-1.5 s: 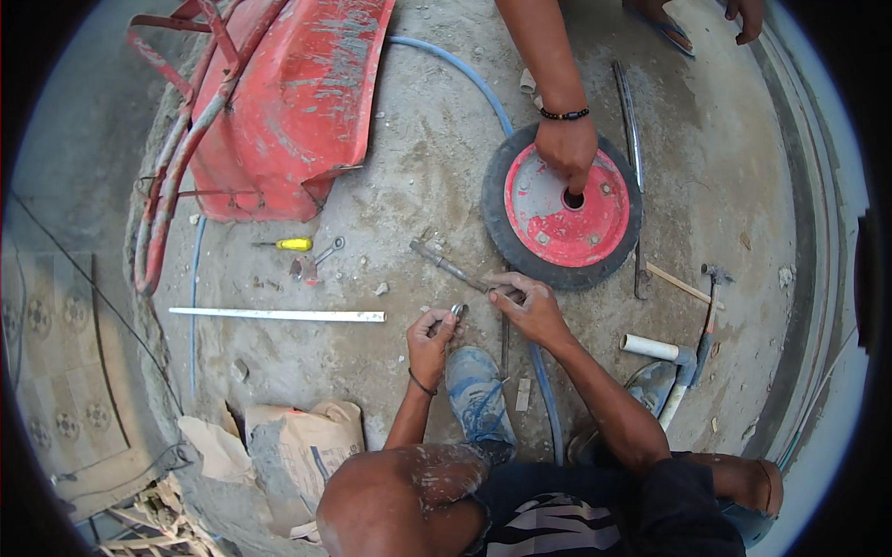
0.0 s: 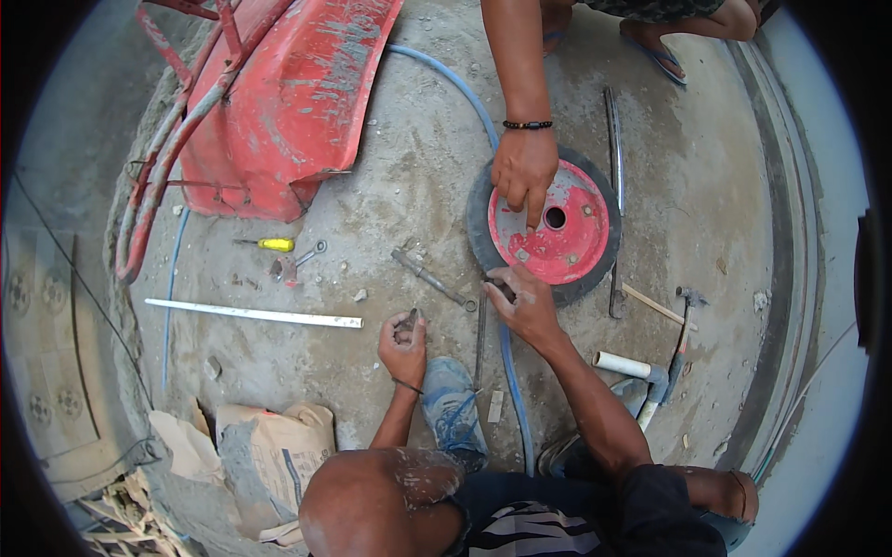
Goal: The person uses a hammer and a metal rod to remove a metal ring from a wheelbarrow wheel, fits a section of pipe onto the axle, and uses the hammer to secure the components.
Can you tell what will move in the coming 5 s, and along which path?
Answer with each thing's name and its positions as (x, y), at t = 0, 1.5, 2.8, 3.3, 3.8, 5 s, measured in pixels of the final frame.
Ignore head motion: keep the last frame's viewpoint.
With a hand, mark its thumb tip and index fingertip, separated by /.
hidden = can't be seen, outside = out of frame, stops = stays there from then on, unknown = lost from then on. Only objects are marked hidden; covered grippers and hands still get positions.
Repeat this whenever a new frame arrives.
small metal ring: (413, 316) (452, 322) (448, 320) (451, 322) (509, 318) (620, 315)
white PVC pipe with grey elbow: (656, 376) (656, 376) (656, 376) (656, 376) (656, 381) (675, 371)
left hand: (423, 320)/(412, 316) (454, 333)/(435, 314) (451, 331)/(433, 311) (456, 334)/(437, 312) (501, 333)/(541, 296) (620, 330)/(628, 294)
right hand: (499, 283)/(502, 270) (505, 289)/(508, 271) (503, 287)/(507, 268) (536, 307)/(534, 296) (643, 384)/(640, 369) (655, 370)/(666, 333)

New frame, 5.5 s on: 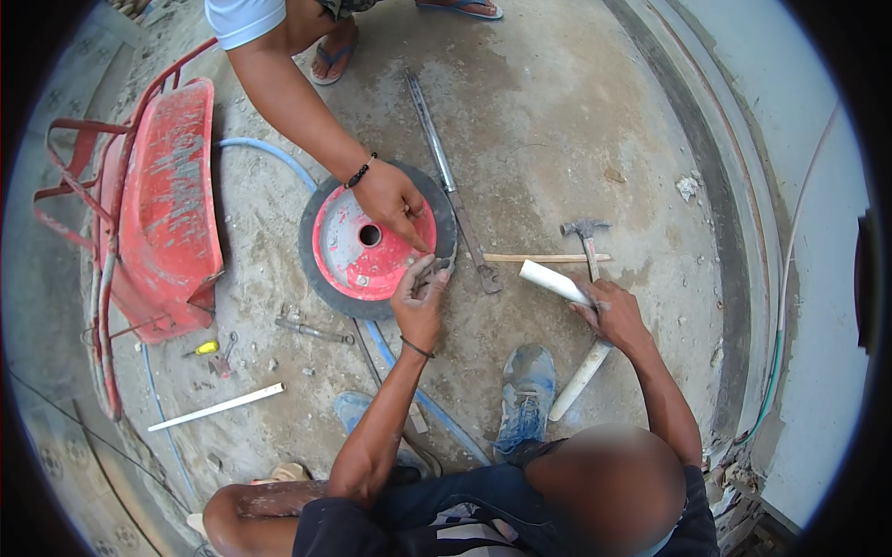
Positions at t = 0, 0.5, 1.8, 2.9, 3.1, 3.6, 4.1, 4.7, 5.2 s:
small metal ring: (440, 266) (486, 283) (534, 302) stops
white PVC pipe with grey elbow: (599, 304) (586, 317) (620, 322) (593, 313) (583, 314) (568, 321) (570, 312) (570, 301) (576, 306)
left hand: (443, 272)/(433, 258) (472, 284)/(484, 285) (538, 316)/(538, 276) (537, 316)/(534, 274) (538, 316)/(534, 274) (538, 316)/(535, 273) (538, 315)/(533, 276) (534, 313)/(541, 277) (533, 314)/(540, 275)
right hand: (576, 306)/(575, 274) (557, 327)/(552, 294) (603, 339)/(596, 306) (588, 331)/(604, 296) (579, 334)/(595, 296) (569, 347)/(580, 307) (570, 331)/(587, 296) (567, 318)/(583, 289) (571, 319)/(590, 289)

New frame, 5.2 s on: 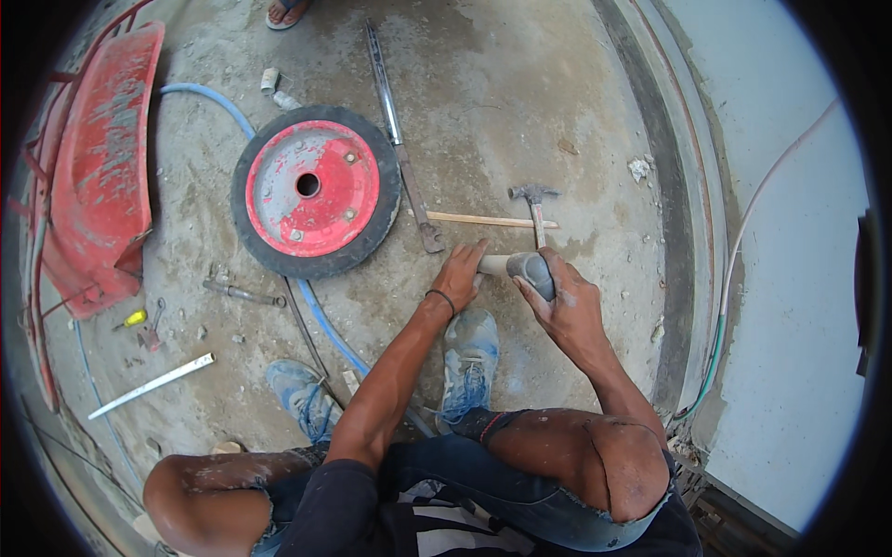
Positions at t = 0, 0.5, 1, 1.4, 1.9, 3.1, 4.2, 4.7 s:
white PVC pipe with grey elbow: (531, 267) (545, 282) (531, 299) (525, 295) (525, 286) (527, 278) (531, 277) (548, 274)
left hand: (475, 277)/(485, 238) (481, 277)/(481, 236) (480, 276)/(480, 234) (478, 277)/(481, 235) (479, 278)/(479, 241) (485, 280)/(486, 238) (587, 342)/(571, 306) (523, 334)/(524, 307)
right hand: (522, 282)/(542, 253) (533, 296)/(558, 266) (524, 317)/(548, 285) (520, 314)/(543, 281) (520, 304)/(544, 271) (519, 293)/(541, 266) (532, 291)/(548, 267) (538, 289)/(555, 260)

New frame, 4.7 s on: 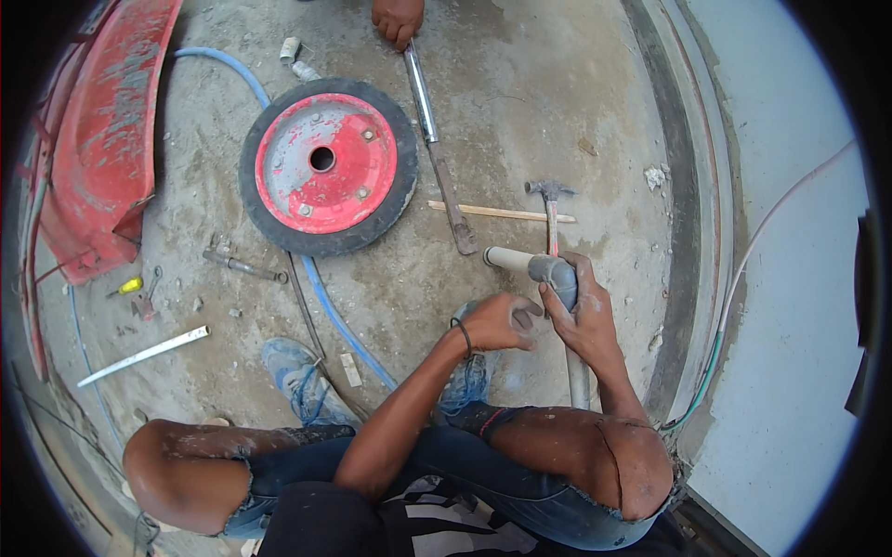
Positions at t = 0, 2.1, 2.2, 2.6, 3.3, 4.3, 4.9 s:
small metal ring: (488, 256) (454, 240) (454, 240) (462, 239) (456, 238) hidden hidden
white PVC pipe with grey elbow: (555, 272) (524, 253) (524, 253) (534, 245) (508, 263) stops
left hand: (522, 330)/(524, 302) (455, 254)/(452, 228) (456, 254)/(452, 228) (461, 251)/(453, 228) (457, 255)/(453, 230) (515, 250)/(503, 223) (514, 252)/(504, 243)
right hand: (543, 286)/(562, 258) (518, 271)/(533, 237) (518, 271)/(533, 238) (527, 260)/(546, 230) (507, 285)/(522, 243) (504, 282)/(520, 242) (533, 242)/(552, 232)

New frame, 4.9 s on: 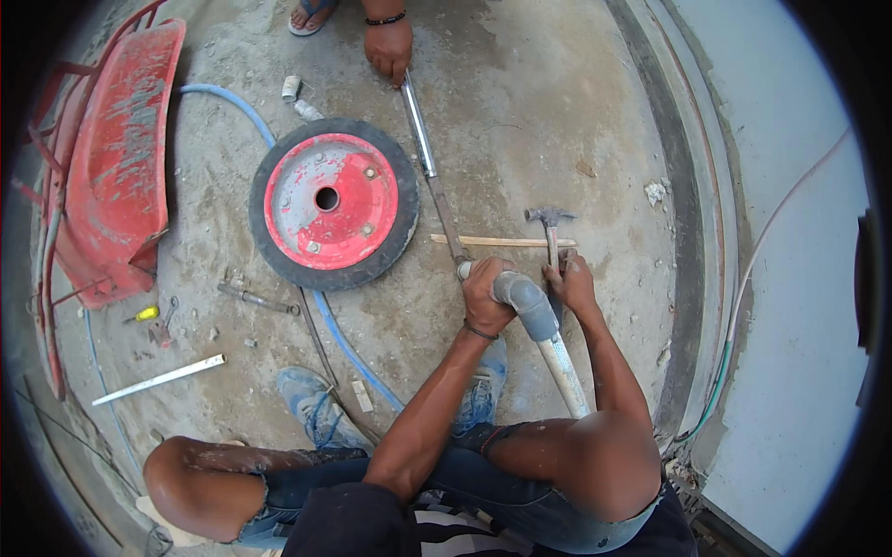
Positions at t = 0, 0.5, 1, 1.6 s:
white PVC pipe with grey elbow: (519, 291) (517, 288) (539, 287) (540, 282)
claw hammer: (553, 259) (653, 331) (621, 347) (702, 356)
right hand: (548, 269)/(566, 258) (623, 340)/(631, 320) (624, 359)/(628, 333) (695, 370)/(713, 318)

